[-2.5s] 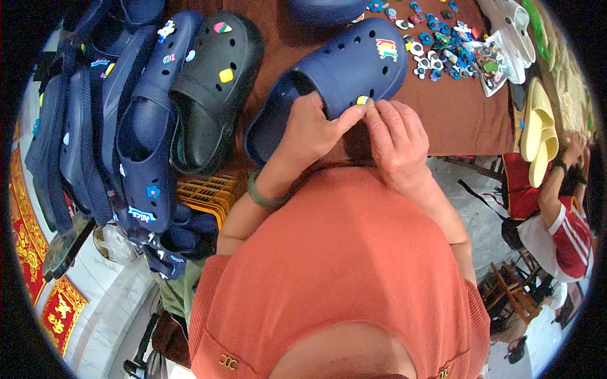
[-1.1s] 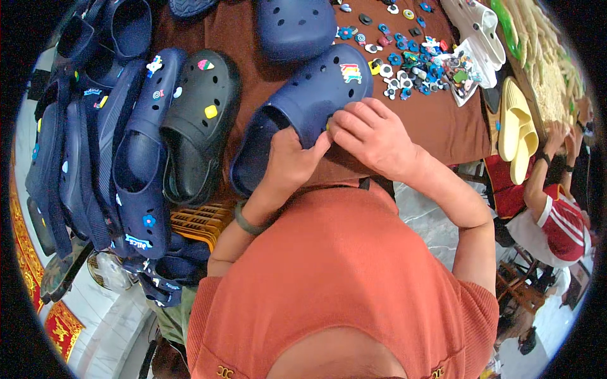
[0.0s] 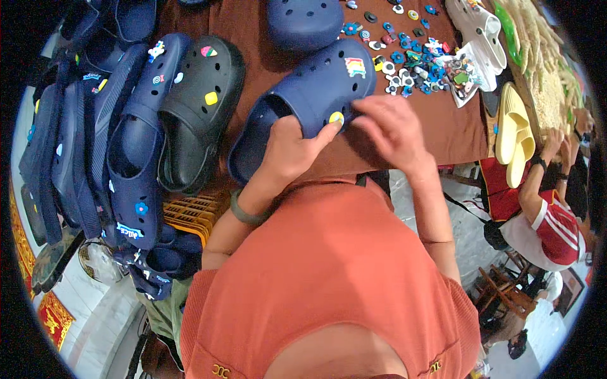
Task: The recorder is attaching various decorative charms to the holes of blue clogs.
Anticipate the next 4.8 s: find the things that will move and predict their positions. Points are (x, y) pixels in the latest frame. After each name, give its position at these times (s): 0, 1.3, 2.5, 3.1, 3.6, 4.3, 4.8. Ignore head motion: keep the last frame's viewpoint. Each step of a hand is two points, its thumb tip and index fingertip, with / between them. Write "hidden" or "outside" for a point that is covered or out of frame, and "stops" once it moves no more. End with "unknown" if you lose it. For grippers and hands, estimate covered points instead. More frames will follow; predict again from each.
navy clog with rainbow charm: (303, 104) (318, 129) (315, 132) (321, 129) (326, 128) (323, 126) (333, 110)
round yellow charm: (337, 118) (353, 154) (356, 155) (359, 154) (365, 150) (364, 145) (360, 129)
small green charm: hidden (403, 76) (360, 98) (361, 103) (363, 103) (361, 100) (351, 56)
left hand: (337, 129)/(330, 110) (345, 118)/(357, 104) (347, 120)/(359, 111) (352, 122)/(362, 115) (354, 121)/(358, 124) (354, 112)/(359, 119) (331, 156)/(342, 128)
right hand: (364, 119)/(362, 107) (403, 82)/(404, 69) (368, 96)/(368, 90) (368, 104)/(360, 82) (372, 104)/(355, 85) (378, 84)/(382, 71) (436, 110)/(430, 113)

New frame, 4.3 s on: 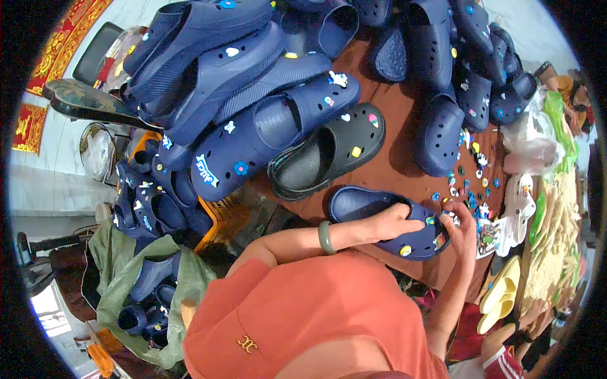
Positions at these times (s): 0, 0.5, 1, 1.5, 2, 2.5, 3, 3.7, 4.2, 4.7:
navy clog with rainbow charm: (395, 222) (430, 219) (338, 4) (342, 15) stops
round yellow charm: (406, 250) (426, 237) outside (374, 14) stops
small green charm: (430, 221) (456, 197) outside outside stops
navy clog: (432, 52) (432, 52) (432, 52) (432, 52) (435, 48) (426, 57) (372, 217) (388, 199) (405, 215) (405, 215)
navy clog: hidden (432, 1) (432, 1) (432, 1) outside (457, 19) (468, 243) (462, 250) (464, 255) (478, 230)
navy clog: (439, 133) (439, 133) (439, 133) (439, 133) (439, 133) (439, 133) (439, 133) (439, 133) (447, 123) (417, 97)
left hand: (422, 225)/(418, 231) (418, 241)/(425, 231) outside (402, 28)/(392, 40) (440, 30)/(428, 32) (446, 11)/(446, 18) (423, 259)/(433, 232) (398, 240)/(405, 218) (420, 165)/(428, 168) (390, 162)/(396, 153)
right hand: (442, 216)/(448, 210) (461, 253)/(455, 253) (445, 245)/(442, 247) (443, 245)/(442, 248) (440, 248)/(440, 250) (443, 242)/(443, 245) (475, 296)/(480, 259) (476, 287)/(475, 275) (477, 305)/(480, 294) (488, 284)/(491, 273)

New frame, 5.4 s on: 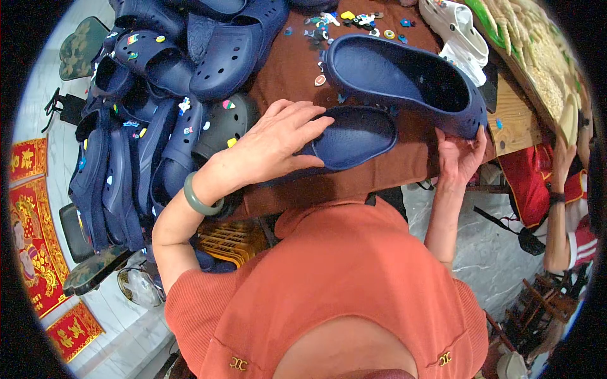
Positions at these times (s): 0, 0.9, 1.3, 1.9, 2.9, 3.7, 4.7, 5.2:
navy clog: (324, 139) (324, 139) (324, 139) (324, 139) (324, 139) (318, 144) (297, 133) (299, 166)
navy clog: (410, 82) (491, 240) (489, 170) (295, 61) outside hidden hidden hidden
left hand: (314, 159)/(330, 120) (312, 153)/(330, 119) (335, 164)/(351, 96) (279, 85)/(281, 69) outside (294, 187)/(295, 120) (284, 131)/(267, 107) (263, 166)/(277, 140)
right hand: (481, 128)/(473, 112) (503, 234)/(519, 229) (550, 199)/(544, 182) (420, 92)/(408, 89) (402, 116)/(402, 115) (383, 128)/(389, 111) (341, 191)/(337, 165) (364, 121)/(354, 100)

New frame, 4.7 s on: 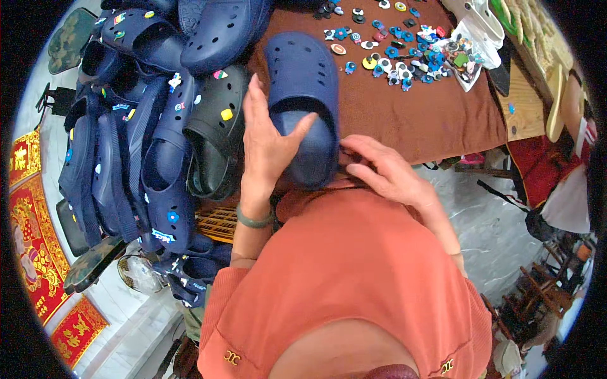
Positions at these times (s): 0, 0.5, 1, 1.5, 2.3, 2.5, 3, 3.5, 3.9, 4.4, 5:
navy clog: (302, 106) (303, 141) (301, 131) (300, 127) (301, 129) (301, 131) (299, 134) (298, 134) (298, 136) (299, 136) (303, 134)
white and blue cartoon charm: hidden hidden hidden hidden (384, 12) (383, 46) (360, 95) (368, 91) (381, 78) (357, 82) (354, 87)
left hand: (287, 104)/(268, 77) (263, 142)/(279, 114) (284, 148)/(290, 148) (319, 120)/(328, 106) (320, 120)/(330, 106) (323, 119)/(333, 106) (325, 119)/(334, 104) (328, 119)/(337, 102) (327, 117)/(339, 102) (330, 122)/(338, 105) (333, 128)/(340, 116)
right hand: (352, 169)/(346, 141) (373, 95)/(363, 71) (396, 62)/(387, 50) (375, 15)/outside (385, 14)/(388, 1) (388, 53)/(383, 41) (374, 92)/(367, 74) (373, 105)/(370, 81) (389, 83)/(385, 72) (376, 95)/(361, 86) (388, 102)/(361, 90)

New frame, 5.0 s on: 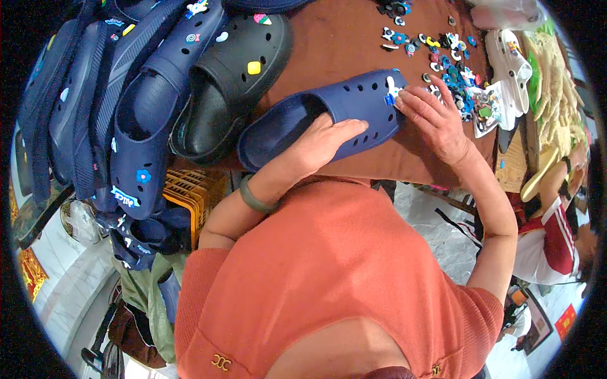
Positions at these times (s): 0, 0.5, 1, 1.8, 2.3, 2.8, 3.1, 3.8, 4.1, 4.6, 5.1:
navy clog: (322, 118) (322, 118) (326, 119) (330, 120) (331, 123) (331, 125) (330, 121) (336, 118) stops
white and blue cartoon charm: (394, 94) (393, 93) (398, 100) (400, 105) (404, 109) (405, 108) (405, 102) stops
round white and red charm: hidden hidden hidden hidden hidden (435, 76) (401, 132) (370, 137) stops
left hand: (360, 125)/(365, 115) (365, 122)/(370, 105) (364, 131)/(365, 111) (365, 130)/(371, 116) (367, 130)/(376, 111) (364, 110)/(373, 112) (357, 102)/(362, 119) (375, 120)/(371, 118) (375, 141)/(373, 121) (371, 140)/(368, 122) (369, 141)/(367, 118)
right hand: (418, 121)/(401, 100) (405, 117)/(400, 100) (396, 110)/(392, 70) (398, 112)/(405, 82) (437, 68)/(442, 60) (435, 79)/(440, 72) (402, 138)/(408, 128) (381, 154)/(376, 145) (382, 158)/(377, 146) (399, 149)/(399, 141) (446, 104)/(449, 100)

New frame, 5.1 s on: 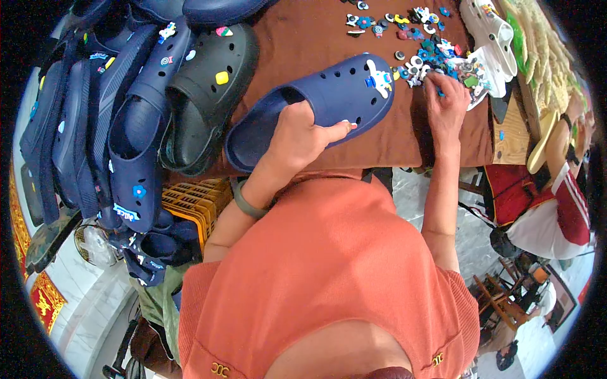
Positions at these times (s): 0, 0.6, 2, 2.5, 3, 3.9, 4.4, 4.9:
navy clog: (309, 110) (311, 116) (313, 118) (313, 119) (313, 118) (310, 117) (318, 121) (318, 111)
white and blue cartoon charm: (378, 79) (387, 92) hidden hidden hidden (386, 92) (389, 97) (390, 91)
round white and red charm: (351, 125) (356, 136) (357, 137) (357, 138) (359, 137) (355, 133) hidden hidden
oval gray charm: hidden (403, 59) (347, 84) (343, 83) (345, 82) (344, 79) (356, 86) (351, 78)
left hand: (347, 129)/(342, 106) (352, 138)/(349, 108) (352, 140)/(349, 115) (351, 139)/(347, 115) (354, 139)/(350, 112) (354, 136)/(354, 106) (359, 141)/(352, 116) (350, 128)/(336, 121)
right hand: (428, 80)/(430, 75) (404, 60)/(406, 53) (373, 104)/(352, 83) (366, 102)/(349, 84) (379, 92)/(349, 83) (357, 76)/(348, 67) (363, 92)/(346, 82) (400, 22)/(395, 17)

